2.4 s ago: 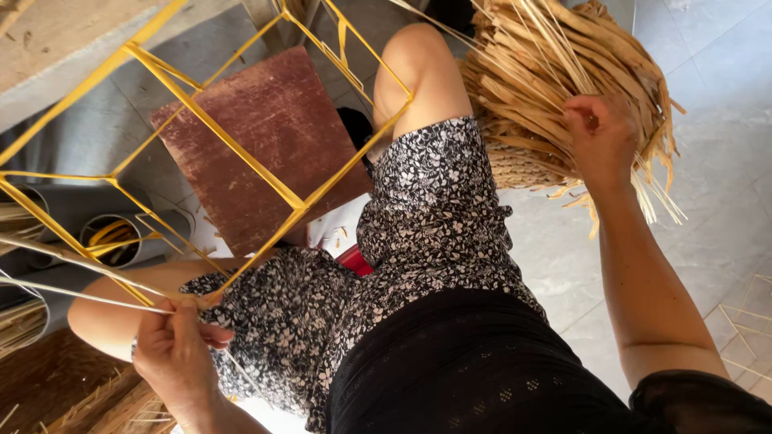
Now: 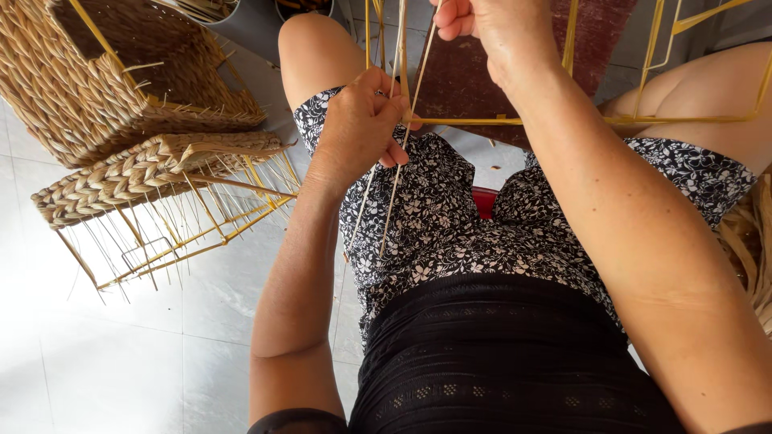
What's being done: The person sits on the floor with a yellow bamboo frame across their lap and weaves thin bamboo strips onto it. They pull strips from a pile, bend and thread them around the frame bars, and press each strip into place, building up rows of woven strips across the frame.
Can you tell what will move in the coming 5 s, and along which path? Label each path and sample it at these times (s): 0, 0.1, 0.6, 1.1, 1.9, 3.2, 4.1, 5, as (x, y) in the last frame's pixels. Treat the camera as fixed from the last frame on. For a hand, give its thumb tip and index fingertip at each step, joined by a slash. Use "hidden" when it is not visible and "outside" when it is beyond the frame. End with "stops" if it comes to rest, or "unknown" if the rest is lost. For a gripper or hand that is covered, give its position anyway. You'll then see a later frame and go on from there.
yellow rectangular basket frame: (571, 36) (572, 34) (573, 15) (572, 28) (572, 24) (572, 22) (572, 23) outside
flat tan binding strip: (403, 54) (403, 52) (400, 45) (434, 105) (486, 199) (451, 149) (487, 182) (440, 19)
thin pale bamboo strip: (388, 102) (388, 101) (388, 89) (388, 76) (390, 77) (384, 74) (397, 69) (388, 18)
thin pale bamboo strip: (411, 115) (411, 113) (412, 106) (417, 94) (404, 88) (410, 81) (413, 78) (396, 27)
left hand: (402, 97)/(398, 103) (402, 96)/(398, 102) (402, 97)/(397, 91) (403, 99)/(416, 104) (409, 116)/(407, 110) (422, 109)/(418, 109) (387, 94)/(395, 84) (412, 109)/(412, 117)
right hand: outside outside (487, 47)/(471, 59) (399, 97)/(391, 88) (434, 132)/(427, 159) (464, 109)/(432, 125) (456, 127)/(441, 142) (540, 111)/(516, 99)

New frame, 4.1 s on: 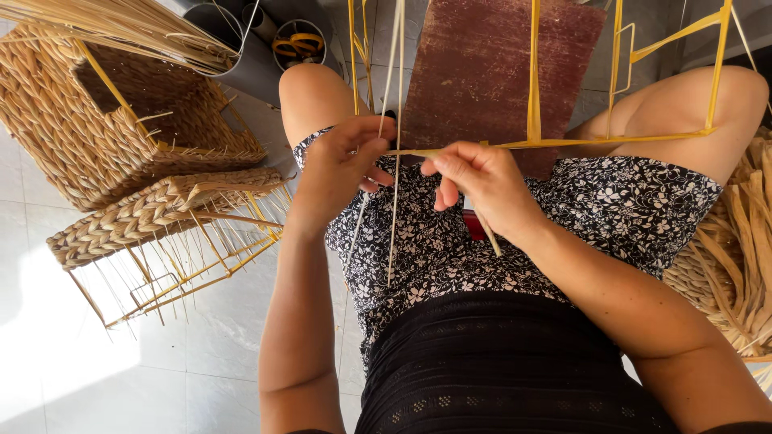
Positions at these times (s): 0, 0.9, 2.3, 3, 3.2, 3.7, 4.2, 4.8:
yellow rectangular basket frame: (534, 66) (521, 33) (511, 35) stops
flat tan binding strip: (473, 207) (421, 65) (401, 56) stops
thin pale bamboo strip: (384, 111) (377, 67) (367, 58) stops
thin pale bamboo strip: (399, 118) (388, 75) (378, 64) stops
left hand: (377, 133)/(383, 124) (400, 144)/(401, 151) (391, 142)/(393, 147) stops
right hand: (441, 159)/(428, 173) (515, 141)/(493, 132) outside outside outside outside outside outside

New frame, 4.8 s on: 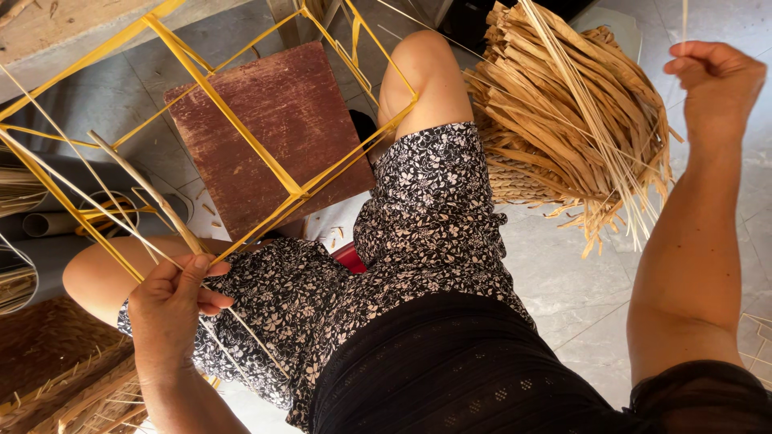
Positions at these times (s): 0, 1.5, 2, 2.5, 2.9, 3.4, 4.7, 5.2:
yellow rectangular basket frame: (232, 117) (245, 129) (238, 157) (238, 157) (238, 157) (238, 157) (228, 144) (234, 150)
flat tan binding strip: (147, 187) (153, 190) (266, 294) (266, 294) (266, 294) (266, 294) (178, 190) (149, 205)
thin pale bamboo strip: (111, 216) (128, 235) (159, 269) (159, 269) (159, 269) (159, 269) (159, 238) (146, 248)
thin pale bamboo strip: (124, 216) (146, 230) (174, 261) (174, 261) (174, 261) (174, 261) (172, 237) (169, 239)
pair of thin pale bamboo strips: (684, 30) hidden (284, 162) (279, 167) (274, 176) (311, 160) (261, 171) (228, 168)
left hand: (201, 257)/(210, 258) (200, 260)/(164, 239) (304, 271)/(304, 242) (311, 251)/(333, 243) (306, 246)/(331, 242) (201, 301)/(198, 285) (215, 249)/(221, 256) (211, 248)/(208, 254)

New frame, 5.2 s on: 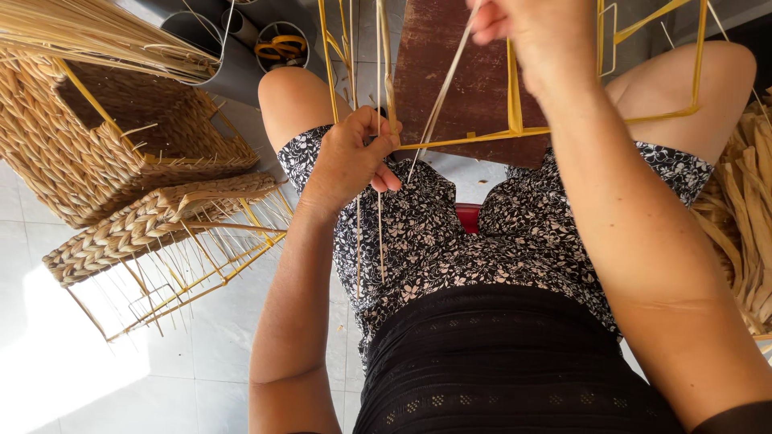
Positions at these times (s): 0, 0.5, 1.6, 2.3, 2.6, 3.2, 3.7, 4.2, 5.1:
flat tan binding strip: (388, 66) (391, 80) (399, 100) (389, 106) (389, 105) hidden hidden (422, 159) (427, 124)
pair of thin pale bamboo strips: (451, 72) (412, 103) (403, 140) (400, 128) (399, 126) (399, 129) (400, 125) (396, 125) (395, 115)
left hand: (395, 135)/(387, 139) (395, 135)/(388, 137) (397, 134)/(387, 129) (395, 132)/(383, 130) (391, 132)/(384, 127) (392, 134)/(401, 128) (393, 132)/(403, 133) (394, 133)/(402, 145) (405, 130)/(402, 145)
right hand: outside outside/(435, 4) (401, 87)/(398, 95) (393, 93)/(396, 102) (435, 131)/(432, 144) (411, 179)/(396, 182) (391, 133)/(389, 131) (432, 162)/(427, 175) (417, 148)/(407, 133)

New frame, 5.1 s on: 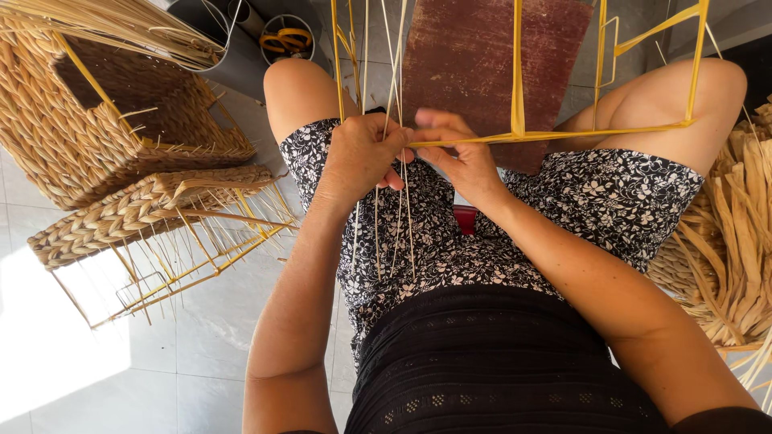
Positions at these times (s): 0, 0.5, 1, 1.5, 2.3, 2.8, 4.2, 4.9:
yellow rectangular basket frame: (517, 58) (520, 59) (520, 55) (521, 56) (517, 31) (491, 31) (510, 55) (518, 70)
flat tan binding strip: (432, 125) (437, 102) (433, 75) (433, 158) (430, 83) (408, 81) (420, 79) (415, 77)
thin pale bamboo strip: (364, 99) (368, 99) (369, 96) (357, 99) (367, 73) (352, 52) (363, 86) (367, 98)
thin pale bamboo strip: (390, 102) (390, 102) (390, 96) (390, 99) (382, 78) (362, 64) (393, 91) (376, 98)
pair of thin pale bamboo strips: (401, 115) (402, 114) (406, 109) (406, 108) (402, 84) (377, 73) (397, 98) (404, 115)
left hand: (410, 130)/(406, 145) (418, 137)/(411, 134) (419, 131)/(407, 137) (403, 133)/(400, 118) (418, 136)/(418, 143) (400, 137)/(400, 144) (415, 131)/(415, 135) (418, 126)/(417, 132)
right hand: (420, 148)/(411, 134) (460, 140)/(434, 156) (435, 145)/(441, 96) (442, 166)/(435, 176) (518, 121)/(494, 115) (766, 251)/outside unknown

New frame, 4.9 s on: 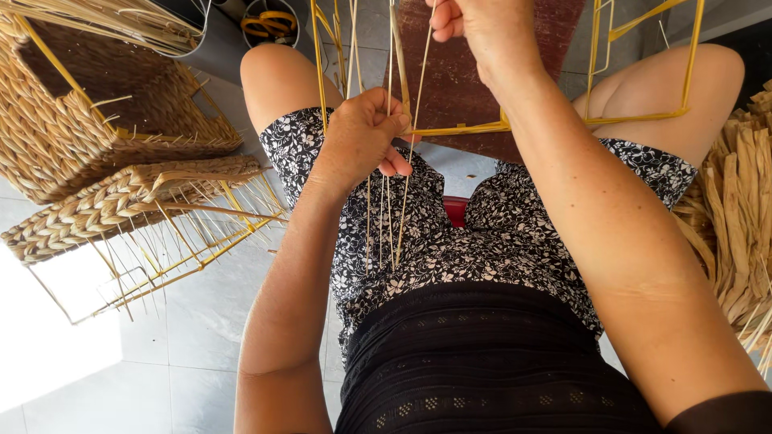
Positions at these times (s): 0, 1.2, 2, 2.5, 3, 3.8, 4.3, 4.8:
flat tan binding strip: (401, 63) (410, 81) (394, 91) (425, 146) (423, 72) (427, 133) (420, 86) (431, 134)
thin pale bamboo strip: hidden (413, 126) (412, 106) stops
left hand: (404, 114)/(404, 121) (404, 115)/(403, 117) (402, 122)/(414, 118) (408, 117)/(410, 124) (416, 120)/(407, 123) (415, 130)/(414, 114) (420, 117)/(411, 121) (419, 131)/(414, 113)

